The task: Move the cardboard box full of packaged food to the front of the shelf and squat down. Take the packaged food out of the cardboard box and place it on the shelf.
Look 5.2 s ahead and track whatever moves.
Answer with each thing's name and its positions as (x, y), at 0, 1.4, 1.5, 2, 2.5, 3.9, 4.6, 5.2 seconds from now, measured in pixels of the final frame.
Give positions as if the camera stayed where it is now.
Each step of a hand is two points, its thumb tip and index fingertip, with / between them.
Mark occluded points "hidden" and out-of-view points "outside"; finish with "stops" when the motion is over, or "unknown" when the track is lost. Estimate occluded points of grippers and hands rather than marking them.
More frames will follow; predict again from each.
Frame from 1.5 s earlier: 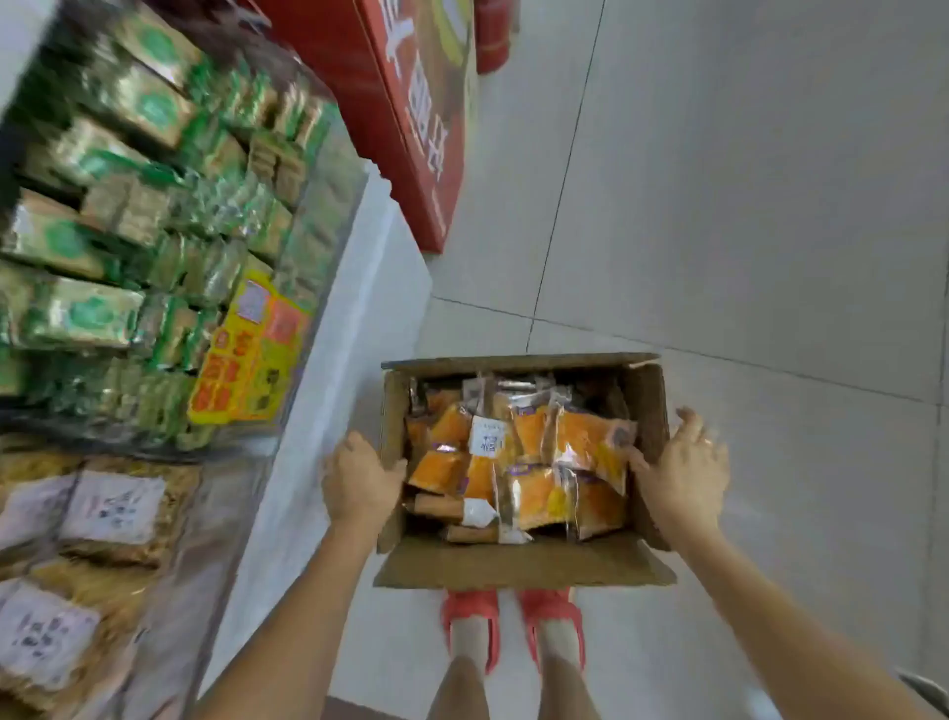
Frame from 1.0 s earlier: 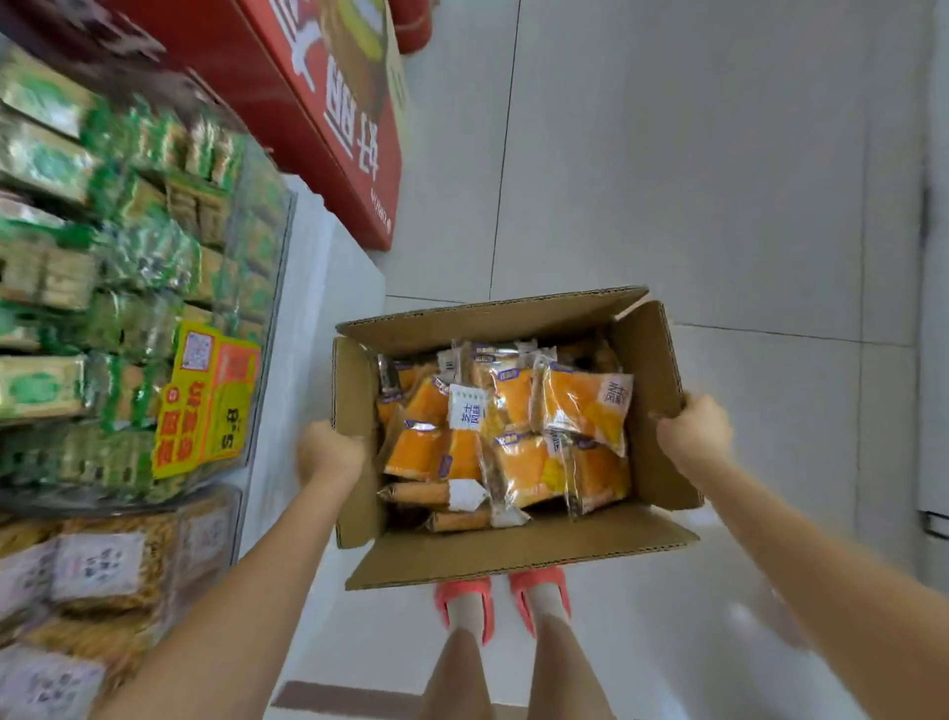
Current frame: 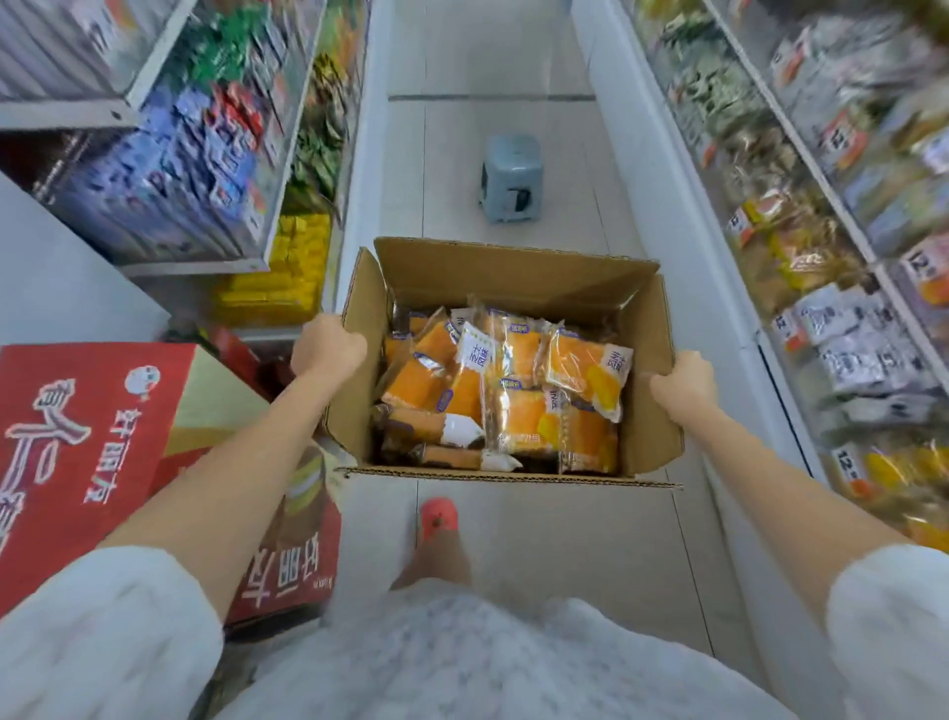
open cardboard box: (504, 368) outside outside outside outside (613, 140) (605, 129) (613, 126)
orange toast packet: (516, 350) (516, 350) (516, 350) (516, 350) (516, 350) (516, 350) (516, 350) (621, 160)
left hand: (352, 338)/(338, 331) outside outside outside outside (612, 118)/(611, 121) (610, 112)/(616, 111) (625, 151)/(632, 151)
right hand: (644, 374)/(652, 376) (594, 1)/(598, 9) outside/(605, 0) outside (675, 20)/(673, 30) (627, 178)/(623, 178) (625, 156)/(638, 157) (627, 159)/(639, 157)

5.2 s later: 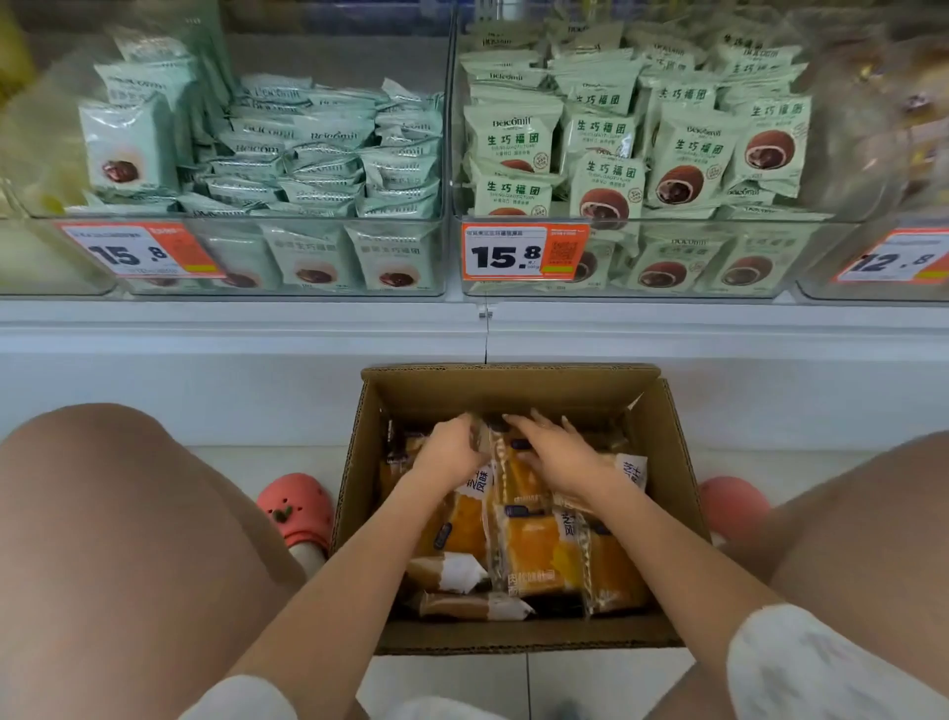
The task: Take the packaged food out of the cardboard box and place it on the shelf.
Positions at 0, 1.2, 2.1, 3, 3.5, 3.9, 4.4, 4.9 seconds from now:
orange toast packet: (512, 468) (516, 465) hidden outside outside outside outside outside
orange toast packet: (611, 480) (611, 480) (611, 480) hidden hidden hidden hidden (585, 477)
left hand: (489, 451)/(479, 427) (473, 394)/(471, 370) (408, 152)/(486, 123) outside outside outside outside (486, 472)/(493, 442)
right hand: (521, 452)/(506, 412) (561, 353)/(552, 348) (613, 242)/(616, 207) outside outside unknown

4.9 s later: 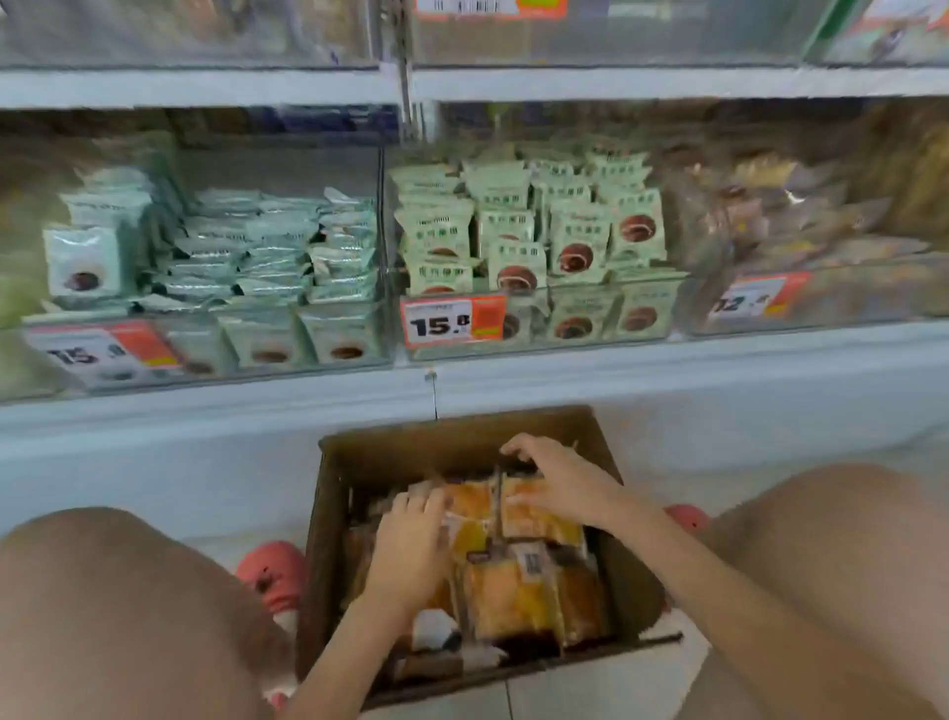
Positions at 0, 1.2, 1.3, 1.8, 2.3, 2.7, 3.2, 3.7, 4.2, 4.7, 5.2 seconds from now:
orange toast packet: (540, 512) (471, 511) (464, 507) (446, 501) (452, 480) (472, 392) outside outside outside outside outside
left hand: (446, 519)/(451, 489) (472, 539)/(474, 513) (479, 539)/(475, 508) (392, 480)/(435, 479) (372, 468)/(429, 469) (359, 339)/(434, 367) outside outside outside outside (477, 238)/(490, 214)
right hand: (511, 491)/(504, 456) (527, 425)/(513, 431) (512, 438)/(497, 439) (494, 441)/(502, 441) (524, 418)/(523, 449) (502, 369)/(503, 353) outside outside outside outside (576, 193)/(581, 190)

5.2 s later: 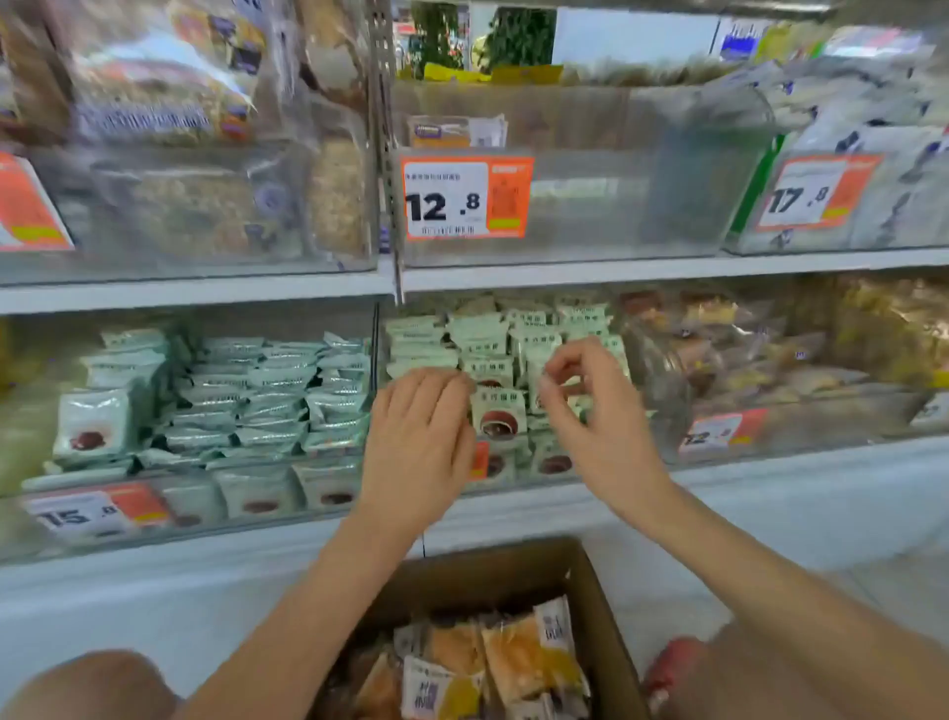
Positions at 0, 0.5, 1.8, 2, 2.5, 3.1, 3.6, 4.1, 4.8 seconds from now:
orange toast packet: (541, 708) outside (461, 690) (454, 672) (542, 326) (475, 89) (453, 132) stops
left hand: (459, 409)/(470, 387) outside (380, 652)/(419, 650) (369, 636)/(411, 631) (368, 320)/(411, 345) (487, 117)/(460, 154) (490, 123)/(463, 156) (490, 117)/(462, 156) (470, 484)/(477, 451)
right hand: (542, 373)/(546, 372) outside/(470, 707) (532, 606)/(512, 622) (523, 593)/(501, 606) (577, 319)/(575, 296) (497, 84)/(503, 68) (473, 151)/(490, 143) (490, 132)/(522, 106) (531, 451)/(527, 439)

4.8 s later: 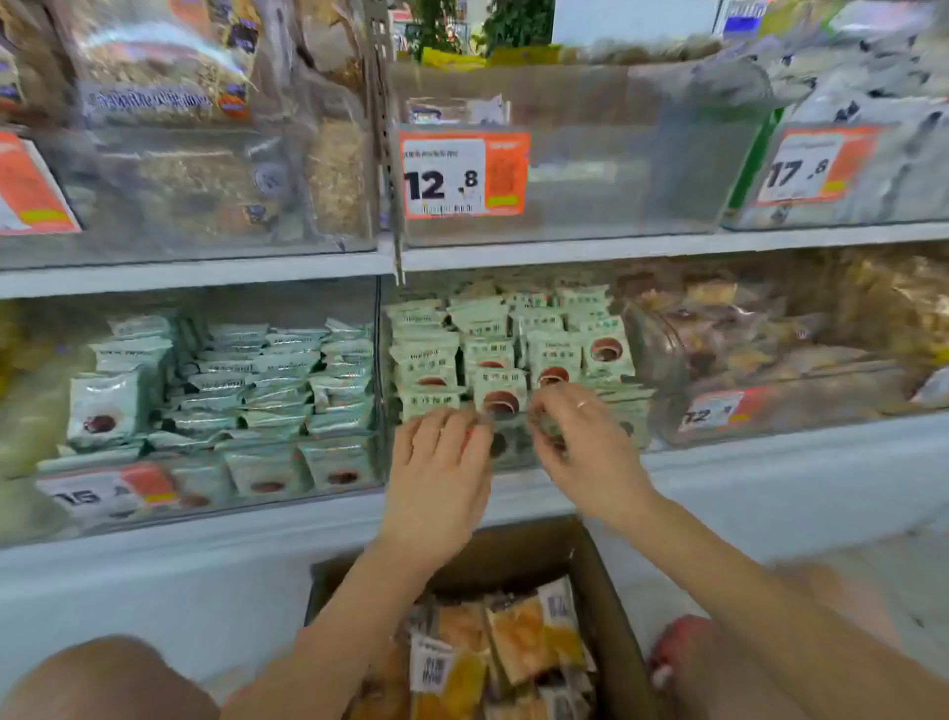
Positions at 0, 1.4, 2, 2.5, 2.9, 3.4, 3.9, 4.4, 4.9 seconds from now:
orange toast packet: (535, 631) (490, 671) (487, 660) (492, 639) (491, 528) (583, 0) (460, 120) (459, 127) (456, 79)
left hand: (472, 461)/(479, 429) (430, 626)/(453, 645) (409, 629)/(434, 630) (411, 633)/(442, 626) (383, 507)/(430, 503) (454, 86)/(441, 74) (484, 102)/(458, 140) (485, 90)/(462, 140) (466, 143)/(446, 121)
right hand: (532, 429)/(528, 417) (496, 692)/(503, 570) (550, 625)/(544, 645) (568, 612)/(565, 634) (565, 483)/(541, 483) outside (464, 106)/(476, 87) (466, 132)/(491, 104) outside

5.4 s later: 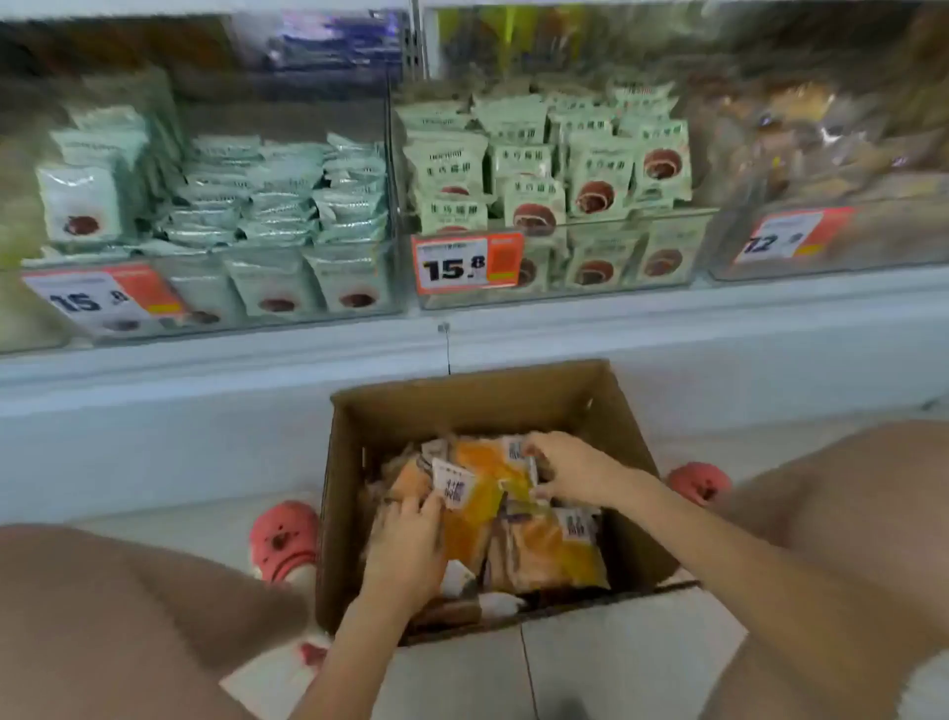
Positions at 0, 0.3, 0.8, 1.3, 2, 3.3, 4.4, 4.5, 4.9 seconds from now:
orange toast packet: (553, 548) (550, 546) (520, 511) (493, 483) (460, 460) outside outside outside hidden
left hand: (439, 524)/(442, 486) (442, 545)/(438, 511) (516, 515)/(483, 482) (412, 444)/(447, 459) (389, 452)/(431, 453) outside outside outside (447, 478)/(450, 450)
right hand: (531, 481)/(518, 442) (555, 570)/(535, 494) (514, 511)/(513, 481) (554, 409)/(553, 435) (529, 457)/(529, 468) outside outside outside (505, 480)/(497, 450)

